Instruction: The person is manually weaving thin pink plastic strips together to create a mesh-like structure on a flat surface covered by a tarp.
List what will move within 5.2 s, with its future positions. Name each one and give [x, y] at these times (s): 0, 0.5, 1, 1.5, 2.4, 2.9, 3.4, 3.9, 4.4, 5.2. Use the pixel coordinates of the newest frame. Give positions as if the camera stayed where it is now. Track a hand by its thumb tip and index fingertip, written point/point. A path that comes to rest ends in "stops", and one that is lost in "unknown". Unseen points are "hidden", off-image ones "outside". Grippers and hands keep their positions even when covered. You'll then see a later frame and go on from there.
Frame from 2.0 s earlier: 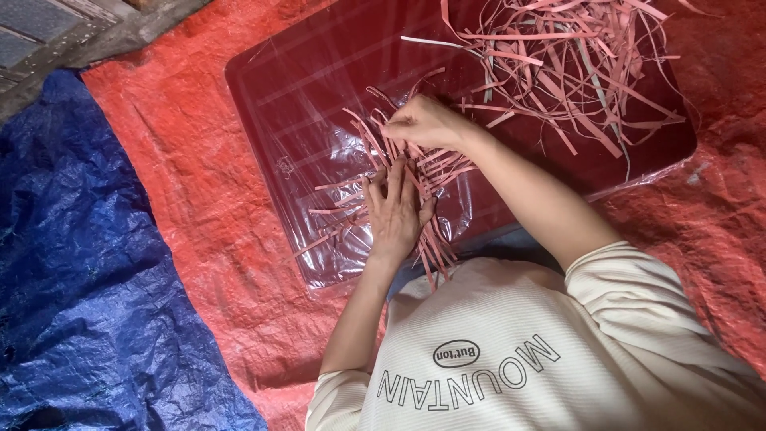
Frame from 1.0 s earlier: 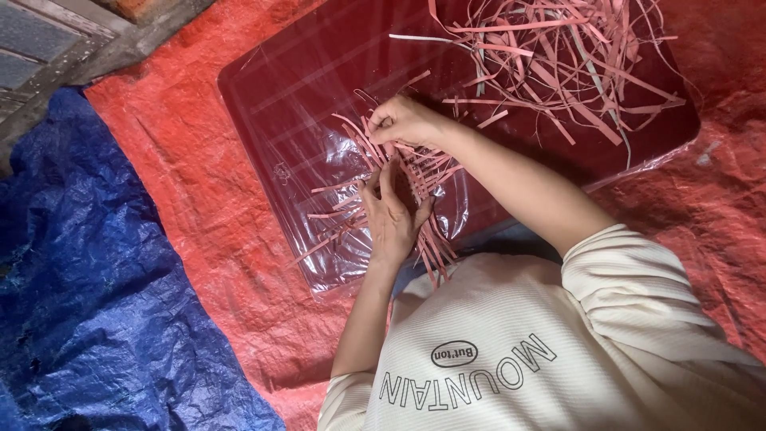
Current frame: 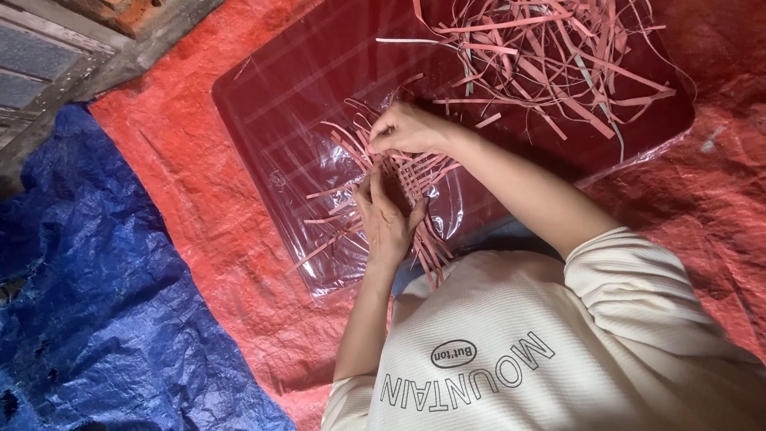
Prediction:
left hand: [427, 198]/[377, 167] [426, 202]/[371, 168] [425, 203]/[380, 169] [426, 202]/[386, 171] [425, 199]/[393, 170] [425, 199]/[393, 168] [425, 199]/[396, 177] [425, 200]/[390, 169] [423, 201]/[381, 178] [426, 201]/[400, 163]
right hand: [377, 147]/[371, 147] [381, 166]/[380, 173] [370, 165]/[357, 171] [372, 169]/[377, 160] [371, 155]/[354, 144] [369, 163]/[357, 144] [378, 168]/[370, 170] [380, 169]/[373, 177] [382, 163]/[375, 177] [387, 147]/[373, 150]

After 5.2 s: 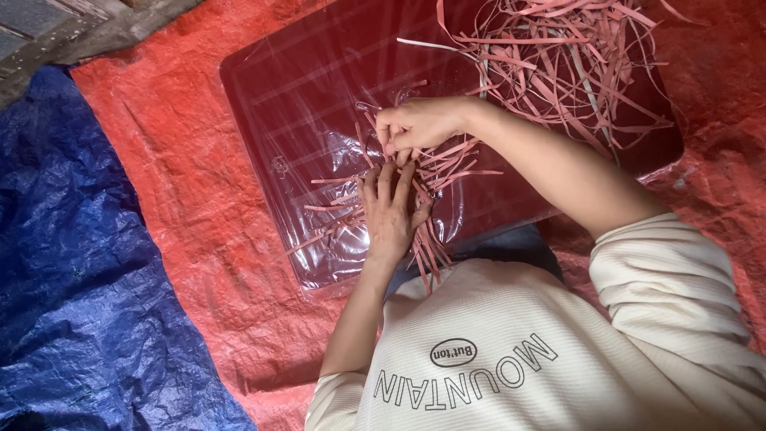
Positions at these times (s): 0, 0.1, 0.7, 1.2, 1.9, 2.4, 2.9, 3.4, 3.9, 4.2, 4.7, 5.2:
left hand: [429, 202]/[409, 162] [429, 202]/[409, 162] [433, 199]/[405, 163] [430, 204]/[402, 167] [429, 203]/[405, 165] [428, 200]/[404, 164] [432, 201]/[379, 165] [430, 199]/[380, 166] [430, 197]/[395, 163] [429, 198]/[392, 163] [431, 200]/[383, 167] [430, 200]/[378, 166]
right hand: [402, 143]/[386, 145] [404, 142]/[387, 145] [377, 77]/outside [368, 193]/[370, 152] [383, 160]/[375, 164] [388, 156]/[381, 163] [399, 148]/[396, 156] [410, 142]/[394, 135] [416, 155]/[404, 157] [416, 167]/[409, 165] [418, 177]/[411, 170] [419, 179]/[398, 161]

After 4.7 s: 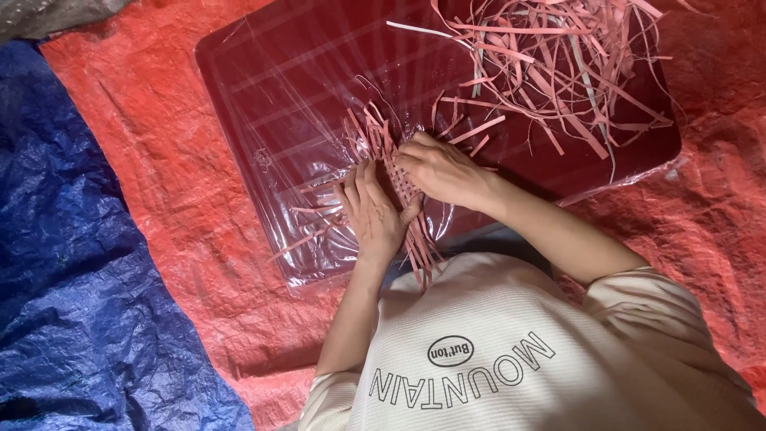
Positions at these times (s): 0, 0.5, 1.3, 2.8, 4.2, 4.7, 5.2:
left hand: [421, 196]/[371, 161] [420, 196]/[365, 161] [422, 196]/[363, 166] [417, 187]/[383, 157] [410, 197]/[376, 170] [387, 192]/[369, 166] [382, 190]/[373, 161]
right hand: [408, 172]/[400, 165] [409, 174]/[387, 154] [405, 174]/[386, 160] [427, 189]/[407, 157] [429, 185]/[399, 162] [427, 186]/[399, 157] [424, 187]/[393, 157]

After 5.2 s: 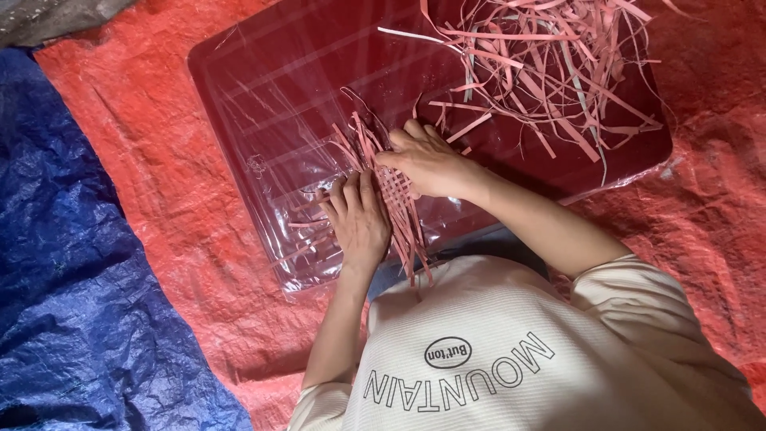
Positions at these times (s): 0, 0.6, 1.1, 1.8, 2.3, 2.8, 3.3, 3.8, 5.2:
woven pink strip mesh: [389, 183] [392, 191] [392, 189] [404, 191] [395, 189] stops
left hand: [376, 198]/[365, 170] [376, 198]/[367, 173] [387, 199]/[369, 177] [407, 200]/[391, 172] [410, 200]/[391, 161] [405, 198]/[393, 162] [406, 197]/[391, 163] [406, 196]/[388, 163] [412, 194]/[388, 156]
right hand: [416, 194]/[385, 165] [414, 197]/[393, 164] [415, 205]/[400, 175] [415, 205]/[410, 176] [416, 207]/[403, 174] [410, 167]/[409, 162] [412, 155]/[401, 156] [404, 150]/[394, 145] [528, 41]/[520, 54]

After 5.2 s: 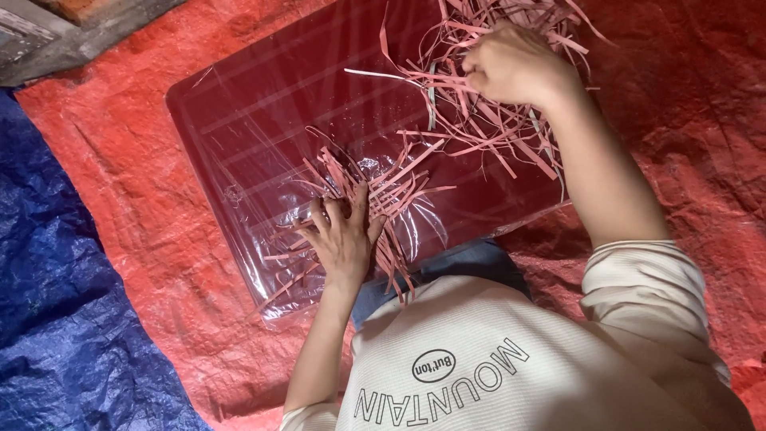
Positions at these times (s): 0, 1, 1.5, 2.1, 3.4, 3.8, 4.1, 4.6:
woven pink strip mesh: [369, 207] [367, 204] [362, 204] [353, 214] stops
long pink plastic strip: [474, 79] [395, 173] [533, 104] [603, 100] [487, 155] [549, 120] [534, 112] [351, 163]
left hand: [386, 216]/[360, 182] [381, 217]/[361, 184] [381, 219]/[350, 181] [308, 230]/[296, 203] [304, 239]/[305, 227] [296, 269]/[292, 253] [305, 272]/[296, 252] [351, 261]/[330, 209]
right hand: [477, 75]/[472, 87] [421, 194]/[409, 190] [668, 162]/[619, 174] [722, 175]/[646, 112] [488, 187]/[489, 184] [531, 140]/[533, 135] [522, 124]/[522, 122] [367, 208]/[352, 205]

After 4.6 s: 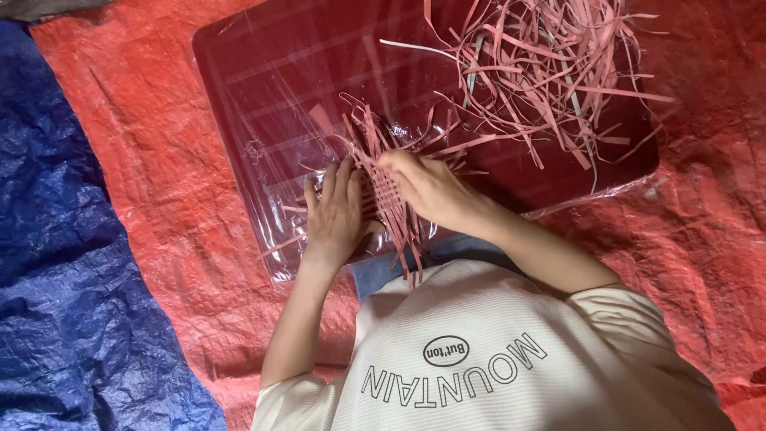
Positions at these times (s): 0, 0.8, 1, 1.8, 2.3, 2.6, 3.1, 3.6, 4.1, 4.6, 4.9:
long pink plastic strip: [390, 126] [426, 105] [433, 105] [421, 99] [422, 105] [418, 113] [397, 130] [409, 121] [441, 150] [518, 202] [528, 207]
left hand: [371, 231]/[357, 175] [378, 223]/[360, 171] [373, 221]/[361, 175] [373, 217]/[367, 172] [368, 213]/[369, 175] [374, 219]/[369, 177] [378, 198]/[401, 172] [385, 196]/[407, 179] [377, 199]/[409, 174] [357, 204]/[406, 174] [354, 198]/[408, 178]
right hand: [400, 176]/[386, 170] [417, 196]/[393, 160] [415, 196]/[391, 159] [415, 198]/[386, 158] [414, 197]/[392, 159] [412, 199]/[396, 160] [412, 197]/[389, 151] [412, 183]/[389, 152] [475, 132]/[485, 64] [618, 163]/[602, 154] [565, 177]/[563, 153]

